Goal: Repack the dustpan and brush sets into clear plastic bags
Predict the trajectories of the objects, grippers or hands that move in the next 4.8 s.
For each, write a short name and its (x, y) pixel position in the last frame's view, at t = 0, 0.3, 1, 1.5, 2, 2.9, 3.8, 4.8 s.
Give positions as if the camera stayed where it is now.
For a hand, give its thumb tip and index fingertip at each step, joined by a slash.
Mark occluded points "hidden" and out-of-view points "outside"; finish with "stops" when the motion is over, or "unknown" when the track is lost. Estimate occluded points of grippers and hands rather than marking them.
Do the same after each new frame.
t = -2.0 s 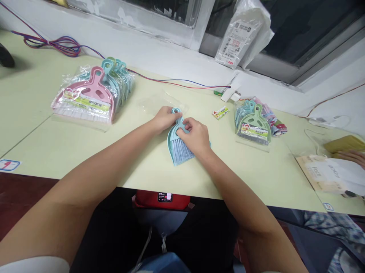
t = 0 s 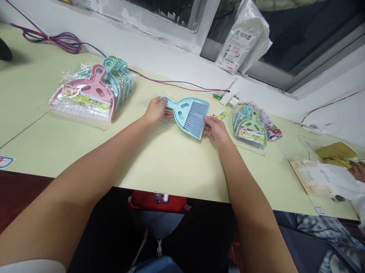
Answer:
light blue dustpan and brush set: (188, 114) (195, 110) (182, 103) (179, 102) (179, 104) (181, 114) (181, 114) (184, 113)
green and yellow label card: (220, 115) (220, 115) (222, 115) (210, 115) (212, 113) (189, 112) (191, 115) (192, 114)
left hand: (172, 97)/(170, 102) (167, 94)/(167, 99) (162, 94)/(162, 95) (159, 94)/(159, 94) (161, 93)/(160, 95) (169, 101)/(168, 102) stops
right hand: (202, 116)/(205, 120) (210, 114)/(213, 117) (209, 119)/(213, 115) (203, 124)/(203, 125) (218, 113)/(215, 110) (193, 125)/(184, 120) (190, 128)/(183, 125) (202, 116)/(202, 109)

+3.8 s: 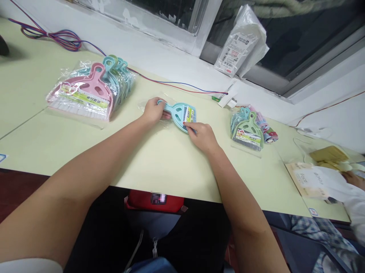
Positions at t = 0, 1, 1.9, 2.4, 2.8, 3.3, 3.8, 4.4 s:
light blue dustpan and brush set: (180, 114) (182, 114) (188, 116) (194, 115) (204, 114) (205, 117) (201, 121) (204, 120)
green and yellow label card: (189, 115) (190, 114) (195, 117) (201, 116) (209, 114) (210, 117) (207, 121) (210, 119)
clear plastic bag: (161, 111) (161, 111) (161, 111) (161, 111) (168, 110) (170, 112) stops
left hand: (168, 102)/(167, 103) (167, 103)/(167, 102) (173, 102)/(172, 104) (166, 104)/(164, 101) (175, 118)/(173, 112) (163, 121)/(166, 124) (165, 117)/(167, 118) (177, 127)/(173, 116)
right hand: (188, 128)/(182, 125) (200, 117)/(200, 110) (196, 119)/(196, 119) (201, 118)/(202, 117) (210, 117)/(211, 116) (211, 119)/(213, 118) (208, 122)/(210, 121) (212, 122)/(214, 121)

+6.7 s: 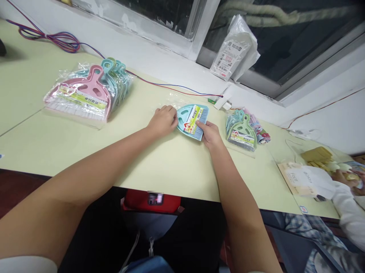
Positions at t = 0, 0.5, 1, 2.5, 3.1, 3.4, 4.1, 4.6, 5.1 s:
green and yellow label card: (194, 120) (195, 118) (195, 119) (196, 119) (194, 123) (195, 123) (199, 129) stops
clear plastic bag: (173, 111) (174, 111) (174, 113) (174, 113) (172, 115) (173, 115) (177, 120) stops
left hand: (176, 119)/(177, 119) (165, 103)/(164, 95) (159, 106)/(162, 101) (166, 105)/(164, 99) (167, 111)/(164, 105) (166, 113)/(166, 106) (170, 115)/(173, 109) (172, 116)/(175, 109) (173, 116)/(174, 108)

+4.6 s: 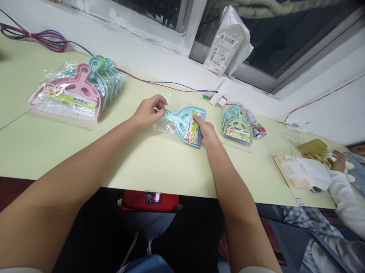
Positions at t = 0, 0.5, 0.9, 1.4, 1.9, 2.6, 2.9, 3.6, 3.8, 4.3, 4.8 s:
light blue dustpan and brush set: (186, 123) (185, 123) (184, 123) (185, 124) (182, 121) (180, 116) (181, 117) (181, 116) (180, 116) (178, 117) (173, 112)
green and yellow label card: (193, 127) (192, 129) (191, 127) (192, 128) (189, 124) (187, 119) (185, 117) (185, 117) (184, 119) (181, 119) (177, 113)
left hand: (165, 114)/(167, 106) (166, 114)/(167, 106) (169, 116)/(171, 109) (173, 117)/(174, 110) (167, 115)/(167, 108) (167, 112)/(161, 101) (166, 112)/(163, 103) (167, 109)/(163, 104) (163, 106)/(162, 105) (161, 105)/(160, 106) (155, 101)/(153, 102)

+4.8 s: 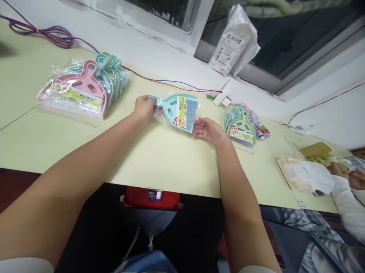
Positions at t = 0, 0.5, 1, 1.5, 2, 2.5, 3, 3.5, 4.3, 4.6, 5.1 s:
light blue dustpan and brush set: (177, 111) (173, 112) (173, 121) (173, 123) (174, 124) (175, 125) (174, 125) (175, 126) stops
green and yellow label card: (181, 112) (177, 113) (177, 123) (176, 124) (177, 124) (179, 126) (179, 127) stops
clear plastic bag: (177, 111) (176, 113) (175, 123) (176, 125) (176, 125) (177, 126) stops
left hand: (160, 99)/(158, 100) (158, 96)/(154, 99) (157, 107)/(157, 108) (165, 113)/(169, 109) (167, 115)/(170, 111) (168, 117)/(172, 112) (168, 117)/(172, 113) (170, 118)/(173, 114) (170, 117)/(173, 114) (174, 117)/(173, 114) (178, 125)/(174, 114)
right hand: (196, 118)/(195, 123) (196, 130)/(196, 127) (197, 120)/(198, 123) (193, 121)/(193, 121) (193, 119)/(194, 117) (190, 123)/(193, 120) (185, 120)/(192, 119) (186, 121)/(193, 119) (188, 123)/(192, 121) stops

